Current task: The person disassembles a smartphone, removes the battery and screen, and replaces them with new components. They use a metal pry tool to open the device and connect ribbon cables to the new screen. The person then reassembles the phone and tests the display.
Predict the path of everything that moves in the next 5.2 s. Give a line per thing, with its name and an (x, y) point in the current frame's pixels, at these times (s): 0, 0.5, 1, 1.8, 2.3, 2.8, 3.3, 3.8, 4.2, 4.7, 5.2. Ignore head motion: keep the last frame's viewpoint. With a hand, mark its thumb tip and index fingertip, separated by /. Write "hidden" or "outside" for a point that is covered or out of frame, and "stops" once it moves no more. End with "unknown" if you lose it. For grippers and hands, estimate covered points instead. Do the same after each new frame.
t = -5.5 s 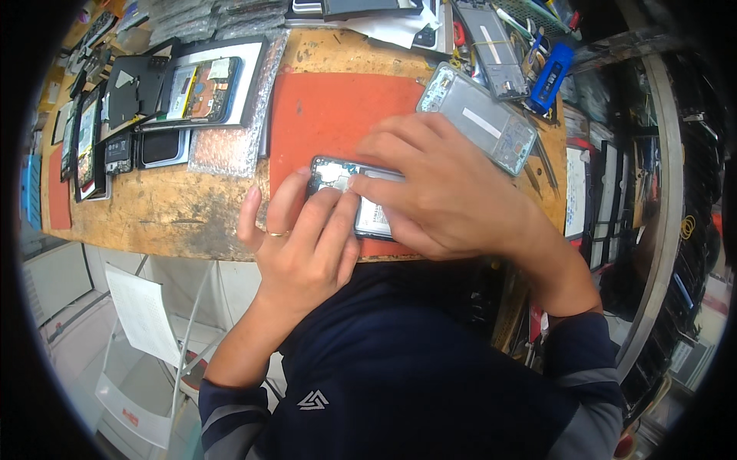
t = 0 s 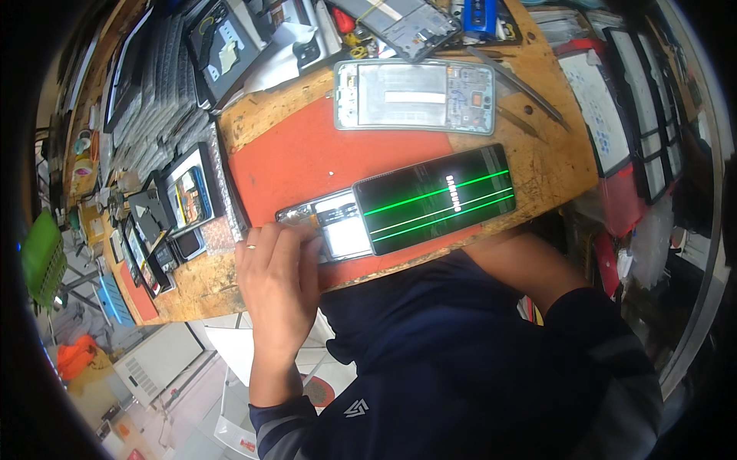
opened phone body with battery: (334, 225) (330, 228) (334, 228) (350, 230) (359, 235) stops
Samsung screen in silver frame: (435, 198) (435, 198) (435, 198) (456, 150) (379, 84) outside (268, 170) (334, 85) hidden hidden hidden
mint green phone frame: (415, 98) (415, 98) (415, 98) (415, 98) (410, 96) (406, 95) (395, 85) (318, 70) hidden hidden hidden
left hand: (308, 243)/(307, 242) (303, 244)/(301, 236) (290, 245)/(288, 237) (356, 245)/(341, 205) (373, 143)/(347, 72) (181, 114)/(181, 80) (306, 227)/(253, 173) (362, 131)/(319, 76) unknown

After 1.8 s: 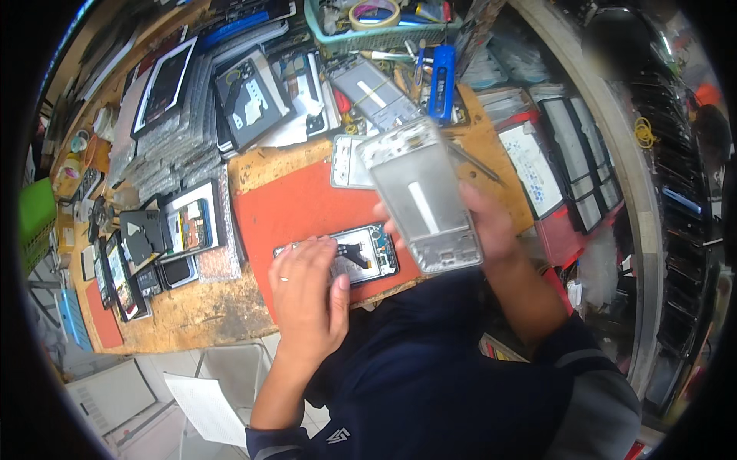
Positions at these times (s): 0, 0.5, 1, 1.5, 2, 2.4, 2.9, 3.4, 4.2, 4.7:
opened phone body with battery: (340, 258) (348, 261) (348, 261) (348, 261) (348, 261) (348, 261) (348, 261) (348, 261) (338, 257) (299, 249)
Samsung screen in silver frame: (420, 198) (372, 149) (322, 63) (269, 209) (340, 146) hidden (662, 62) hidden hidden hidden
mint green phone frame: (357, 162) (366, 162) (375, 162) (372, 153) (317, 135) hidden (647, 56) hidden hidden hidden
display panel with orange flex cable: hidden hidden hidden hidden hidden hidden hidden hidden (401, 76) (386, 123)
gray phone midframe with copper strip: (374, 94) (374, 94) (374, 94) (374, 94) (374, 94) (374, 94) (374, 94) (374, 94) (402, 76) (383, 123)
yellow rubber band: (374, 95) (374, 95) (374, 95) (374, 95) hidden hidden hidden hidden hidden (383, 117)
left hand: (341, 274)/(333, 239) (374, 184)/(358, 138) (248, 137)/(245, 113) (300, 258)/(255, 210) (358, 181)/(328, 138) unknown
right hand: (461, 174)/(391, 177) (410, 206)/(397, 210) (451, 169)/(456, 138) (442, 170)/(407, 172) (377, 230)/(405, 159) (433, 192)/(442, 167) (419, 192)/(423, 186) (435, 195)/(437, 191) (433, 101)/(416, 91) (466, 130)/(379, 127)

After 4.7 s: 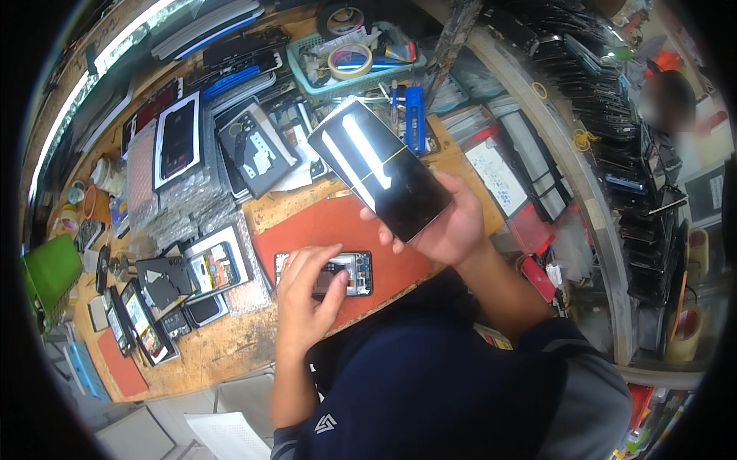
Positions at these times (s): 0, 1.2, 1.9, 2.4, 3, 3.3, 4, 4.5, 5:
display panel with orange flex cable: (380, 169) (363, 186) hidden hidden hidden hidden (311, 231) (311, 226) (316, 228)
gray phone midframe with copper strip: (380, 171) (363, 188) (348, 253) (346, 256) (304, 240) (327, 232) (350, 190) (361, 178) (364, 179)
yellow rubber band: (380, 168) (363, 200) (351, 260) (353, 267) hidden hidden hidden hidden hidden
left hand: (343, 280)/(339, 251) (383, 269)/(400, 252) (278, 232)/(282, 218) (336, 244)/(306, 208) (273, 227)/(245, 204) (296, 215)/(261, 189) (282, 229)/(283, 193) (284, 233)/(289, 200) (287, 232)/(297, 203)
right hand: (440, 166)/(375, 173) (420, 210)/(358, 206) (382, 249)/(368, 248) (373, 261)/(368, 251) (459, 192)/(460, 180) (378, 292)/(379, 260) (417, 231)/(392, 228) (445, 204)/(406, 197) (441, 198)/(413, 196)

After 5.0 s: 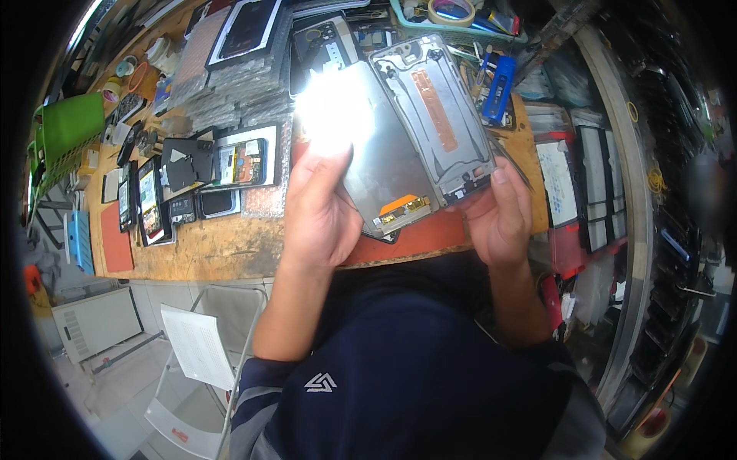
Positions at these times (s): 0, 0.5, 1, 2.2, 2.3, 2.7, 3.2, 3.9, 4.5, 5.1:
opened phone body with battery: (386, 235) (386, 235) (386, 235) (386, 235) (386, 235) (386, 235) (386, 235) (386, 235) (386, 235) (350, 205)
display panel with orange flex cable: (366, 149) (352, 149) (367, 169) (343, 185) (347, 196) (347, 253) (381, 245) (384, 243) (382, 244) (297, 231)
gray phone midframe with copper strip: (435, 118) (470, 144) (440, 184) stops
left hand: (333, 142)/(356, 118) (332, 151)/(345, 121) (352, 166)/(365, 142) (326, 177)/(334, 174) (318, 184)/(325, 185) (304, 208)/(301, 230) (302, 187)/(324, 198) (335, 193)/(343, 208) (321, 199)/(321, 172) (242, 204)/(241, 191)
right hand: (505, 171)/(478, 157) (515, 184)/(495, 179) (479, 209)/(484, 201) (396, 233)/(400, 246) (405, 236)/(414, 247) (405, 283)/(423, 282) (437, 272)/(446, 286) (428, 276)/(435, 287) (431, 275)/(435, 287) (373, 238)/(377, 190)

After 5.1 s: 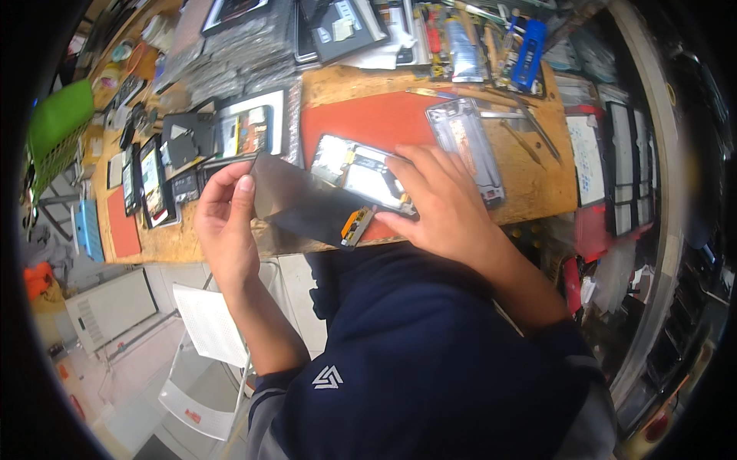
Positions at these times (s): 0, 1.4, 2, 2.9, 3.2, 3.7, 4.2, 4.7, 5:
opened phone body with battery: (366, 175) (365, 106) stops
display panel with orange flex cable: (309, 204) (369, 190) (372, 164) (366, 192) stops
thin brass-handled tool: (497, 95) (497, 95) (497, 95) (515, 100) (504, 113) (560, 162) (562, 170) (574, 158) (543, 107)
white cleaning cloth: (388, 48) (388, 48) (388, 48) (388, 48) (388, 48) (388, 48) (390, 21) (405, 10) (389, 93)
flat box with black phone back cover: (340, 25) (340, 25) (340, 25) (340, 25) (340, 25) (340, 25) outside (328, 8) (328, 8)
left hand: (246, 178)/(245, 164) (308, 141)/(310, 133) (389, 212)/(371, 164) (310, 227)/(299, 210) (234, 216)/(240, 203) (212, 193)/(175, 170) (378, 47)/(380, 43) (373, 19)/(371, 13) (365, 74)/(391, 64)
right hand: (391, 212)/(397, 159) (429, 219)/(418, 220) (435, 204)/(425, 203) (540, 107)/(540, 99) (514, 124)/(522, 115) (559, 153)/(558, 146) (551, 163)/(553, 155) (567, 147)/(563, 137) (541, 103)/(534, 89)

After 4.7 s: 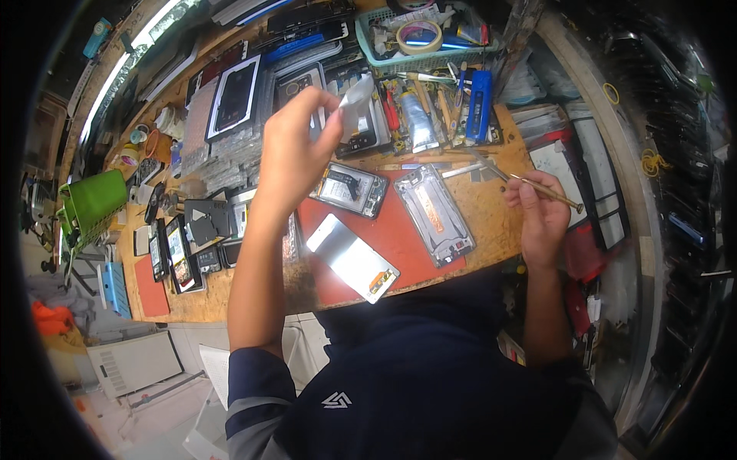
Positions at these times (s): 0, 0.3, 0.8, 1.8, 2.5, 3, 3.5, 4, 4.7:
thin brass-handled tool: (544, 189) (490, 156) (362, 188) (322, 220) (228, 177) (175, 172) (149, 170) (150, 173) hidden
white cleaning cloth: (355, 103) (350, 181) (328, 233) (310, 249) (234, 201) (194, 189) (170, 181) (169, 184) (255, 172)
left hand: (333, 116)/(330, 112) (328, 170)/(345, 160) (317, 237)/(309, 203) (292, 256)/(287, 246) (283, 282)/(280, 282) (268, 277)/(266, 278) (269, 280)/(267, 280) (266, 281)/(265, 281) (280, 283)/(278, 282)
right hand: (527, 184)/(523, 175) (477, 158)/(470, 146) (342, 225)/(333, 219) (315, 242)/(311, 233) (214, 209)/(215, 200) (157, 186)/(154, 180) (163, 193)/(158, 186) (159, 188)/(153, 186) (239, 180)/(239, 169)

